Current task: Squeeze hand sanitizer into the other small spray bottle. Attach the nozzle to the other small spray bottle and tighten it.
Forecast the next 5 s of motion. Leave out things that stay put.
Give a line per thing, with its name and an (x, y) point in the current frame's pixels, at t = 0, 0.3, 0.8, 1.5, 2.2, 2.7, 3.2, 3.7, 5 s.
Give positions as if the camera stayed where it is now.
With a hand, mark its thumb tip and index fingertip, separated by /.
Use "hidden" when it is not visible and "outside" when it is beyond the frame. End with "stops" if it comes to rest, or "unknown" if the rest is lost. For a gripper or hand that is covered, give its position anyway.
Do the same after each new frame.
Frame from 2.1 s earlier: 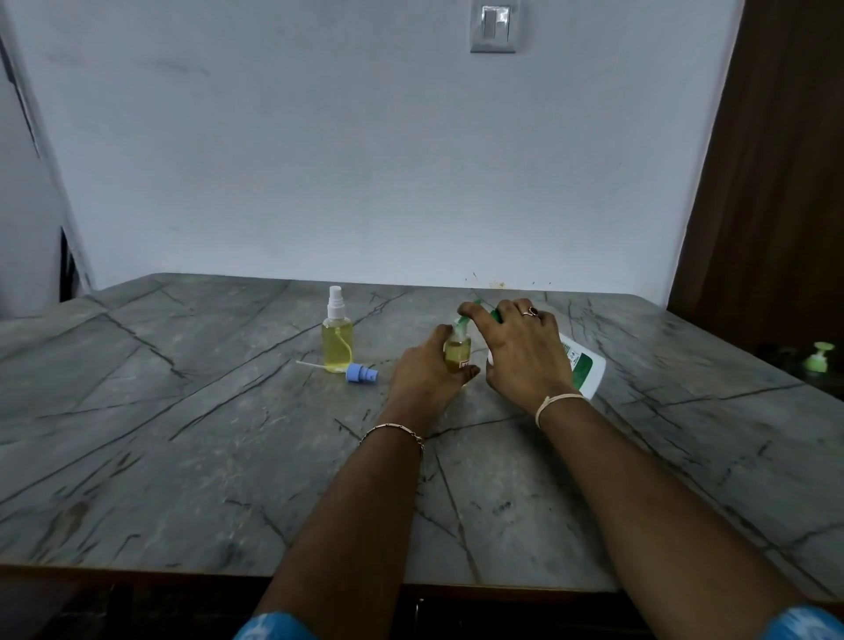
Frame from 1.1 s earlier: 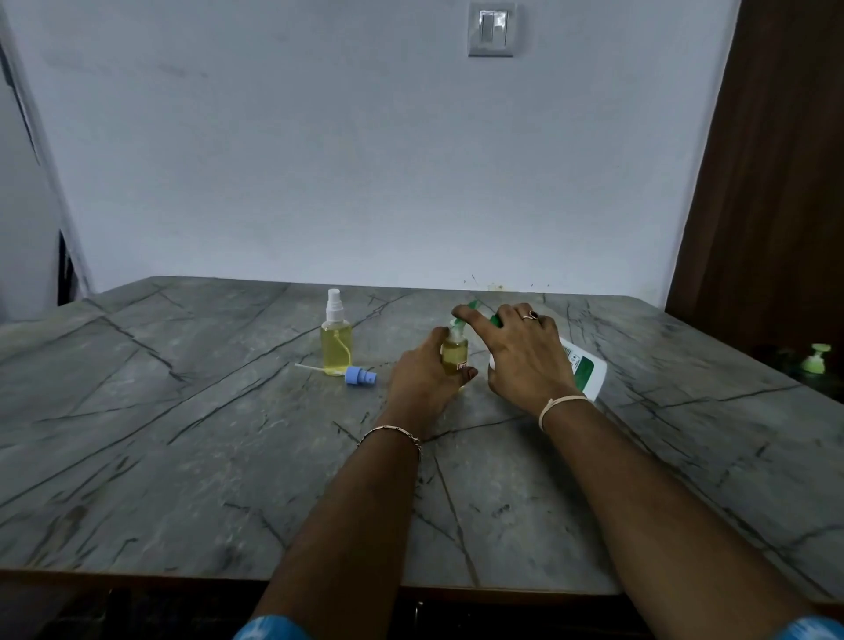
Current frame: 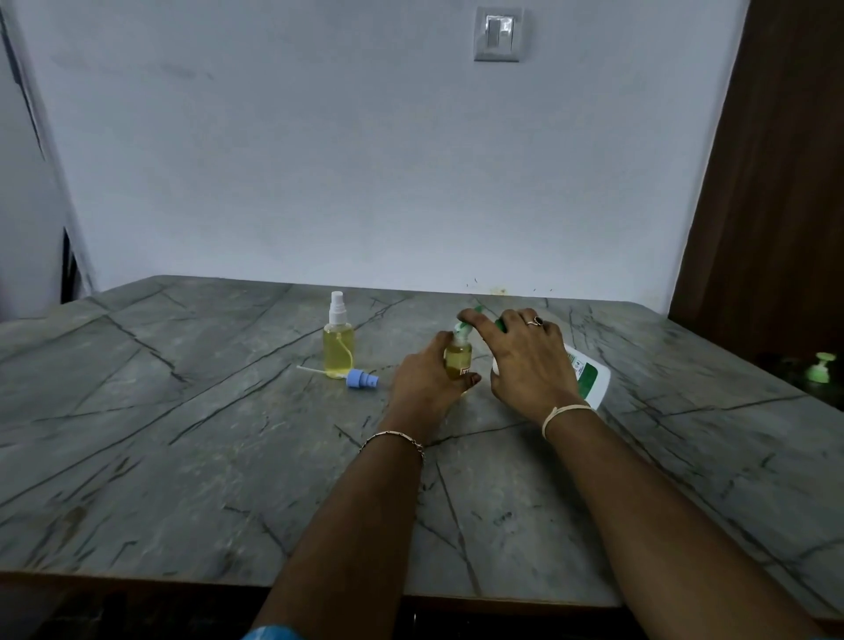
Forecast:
white sanitizer bottle with green pump: (570, 362) (568, 362) (568, 362) (569, 361) (557, 342) (571, 343) stops
slim clear spray bottle with red label: (459, 359) (457, 359) (458, 359) (458, 358) (459, 359) (457, 360) (452, 358) (414, 361) (360, 377)
blue spray nozzle with tube: (360, 379) (360, 379) (360, 379) (360, 379) (360, 379) (360, 379) (360, 379) hidden (412, 319)
left hand: (481, 369)/(452, 328) (481, 370)/(453, 329) (480, 369)/(452, 328) (480, 370)/(452, 329) (484, 375)/(453, 345) (478, 374)/(451, 354) (474, 374)/(447, 359) (440, 379)/(411, 361) (380, 398)/(358, 373)
right hand: (493, 363)/(468, 304) (493, 361)/(469, 305) (492, 361)/(470, 305) (492, 355)/(470, 293) (539, 321)/(570, 283) (551, 322)/(587, 286) (525, 304)/(565, 246) (454, 334)/(441, 323) (416, 324)/(419, 312)

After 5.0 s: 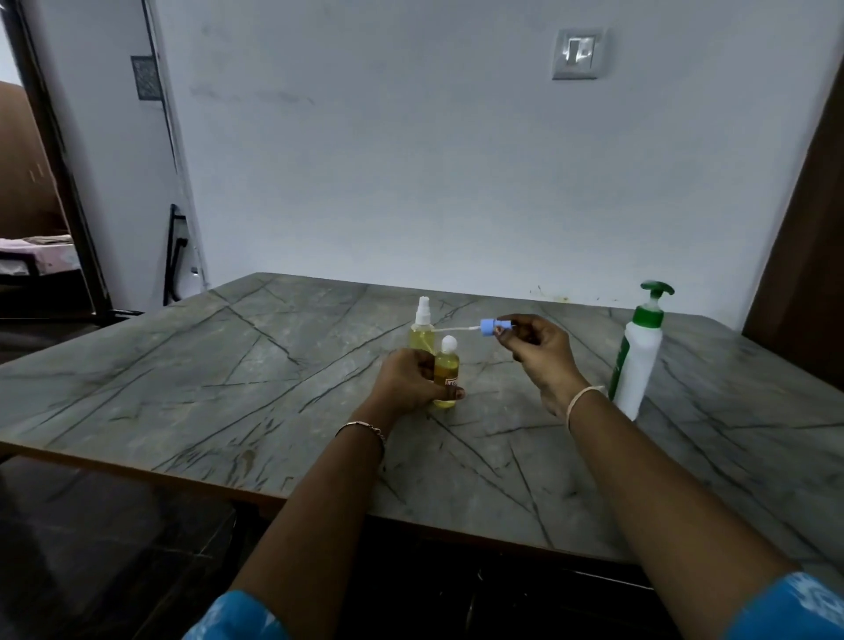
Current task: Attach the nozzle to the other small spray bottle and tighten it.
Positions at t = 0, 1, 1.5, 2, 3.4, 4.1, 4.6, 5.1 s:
slim clear spray bottle with red label: (447, 373) (498, 362) stops
blue spray nozzle with tube: (493, 326) (573, 292) (550, 284) (522, 301) (499, 331) stops
left hand: (465, 392)/(444, 369) (515, 381)/(494, 359) (516, 379)/(494, 356) (516, 381)/(493, 357) (514, 377)/(494, 357) (515, 379)/(495, 361) (511, 378)/(494, 362) (507, 379)/(494, 372)
right hand: (498, 332)/(500, 320) (568, 295)/(599, 273) (549, 290)/(564, 270) (522, 309)/(531, 286) (545, 314)/(525, 311) (501, 334)/(503, 313) (493, 330)/(497, 316) (488, 328)/(499, 319)

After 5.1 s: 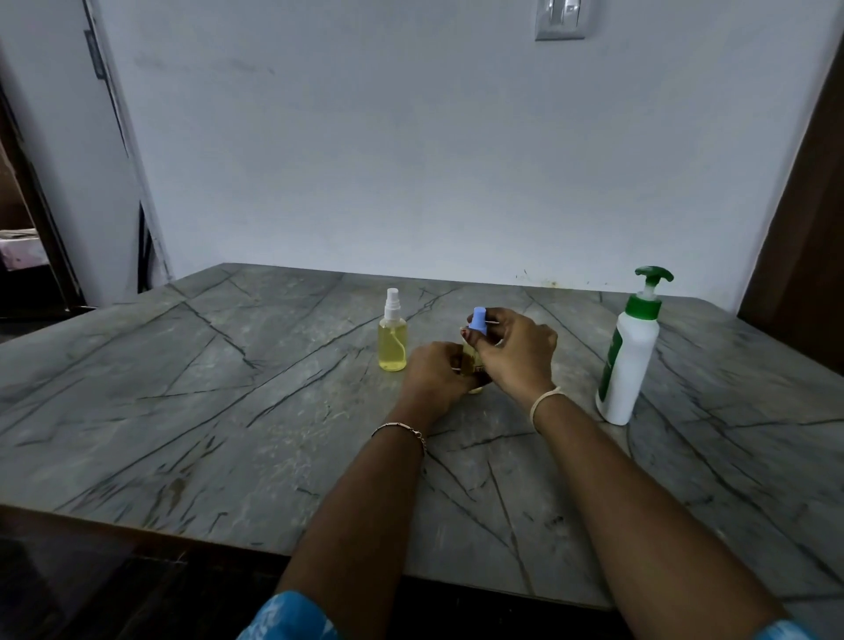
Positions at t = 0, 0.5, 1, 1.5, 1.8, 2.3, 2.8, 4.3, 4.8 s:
slim clear spray bottle with red label: (471, 360) (471, 359) (473, 359) (471, 357) (468, 355) (470, 353) (469, 350) hidden (451, 338)
blue spray nozzle with tube: (477, 322) (479, 321) (480, 321) (475, 321) (473, 320) (470, 317) (471, 313) (459, 304) (459, 304)
left hand: (487, 378)/(473, 370) (484, 372)/(470, 362) (490, 373)/(472, 355) (487, 370)/(468, 348) (481, 369)/(458, 338) (470, 365)/(455, 343) (454, 357)/(449, 344) (408, 350)/(368, 322) (407, 350)/(394, 334)
right hand: (463, 322)/(476, 310) (463, 327)/(474, 314) (470, 332)/(474, 316) (467, 339)/(478, 321) (464, 341)/(477, 322) (465, 351)/(480, 332) (466, 355)/(481, 337) (420, 317)/(422, 316) (388, 308)/(393, 298)

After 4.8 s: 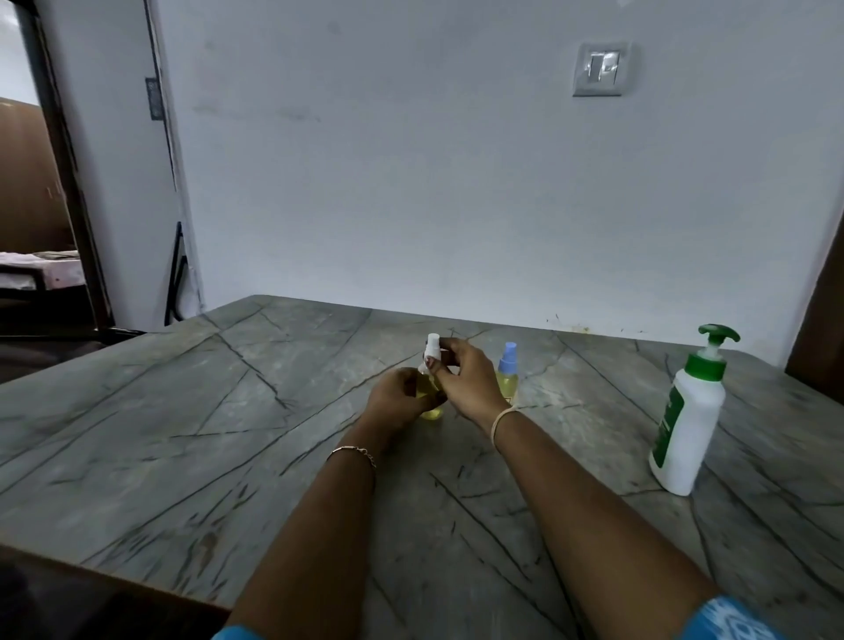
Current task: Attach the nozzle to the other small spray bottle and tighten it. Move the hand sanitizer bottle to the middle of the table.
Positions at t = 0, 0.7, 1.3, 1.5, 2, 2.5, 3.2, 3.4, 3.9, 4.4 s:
clear spray bottle with white nozzle: (430, 383) (432, 384) (437, 384) (441, 384) stops
left hand: (445, 398)/(430, 380) (439, 397)/(428, 382) (453, 396)/(435, 378) (466, 405)/(433, 382) (466, 409)/(433, 377) (462, 407)/(434, 376) (464, 410)/(420, 370) (470, 418)/(422, 380) (512, 471)/(479, 427) (552, 537)/(505, 477)
right hand: (428, 354)/(431, 343) (430, 352)/(436, 345) (453, 357)/(456, 350) (481, 364)/(512, 334) (479, 406)/(504, 384) (482, 408)/(503, 387) (478, 408)/(512, 383) (479, 423)/(520, 386) (544, 454)/(564, 435) (689, 488)/(691, 456)

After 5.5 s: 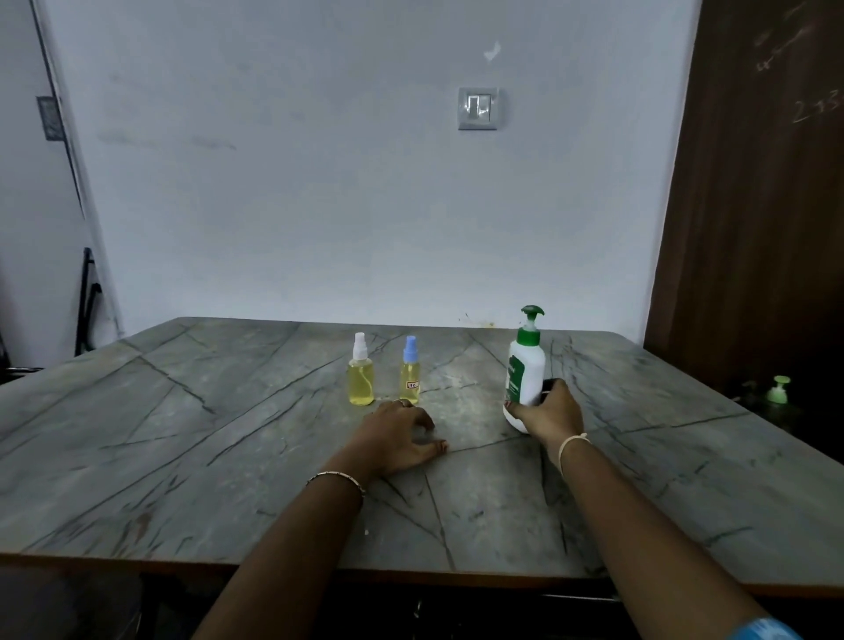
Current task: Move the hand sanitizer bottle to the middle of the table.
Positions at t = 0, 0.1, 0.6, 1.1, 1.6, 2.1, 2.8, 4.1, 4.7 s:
white sanitizer bottle with green pump: (525, 377) (517, 377) (497, 368) (482, 363) stops
left hand: (448, 444)/(432, 426) (443, 443)/(429, 427) (426, 408)/(422, 398) (474, 399)/(451, 375) (470, 403)/(455, 376) (483, 388)/(459, 359) (492, 385)/(466, 362) (489, 387)/(466, 364) (471, 380)/(449, 346)
right hand: (504, 405)/(535, 393) (500, 404)/(525, 388) (498, 402)/(509, 372) (484, 388)/(489, 367) (482, 386)/(486, 364) (484, 332)/(511, 310) (476, 299)/(478, 292) (473, 304)/(470, 291) (479, 314)/(512, 293)

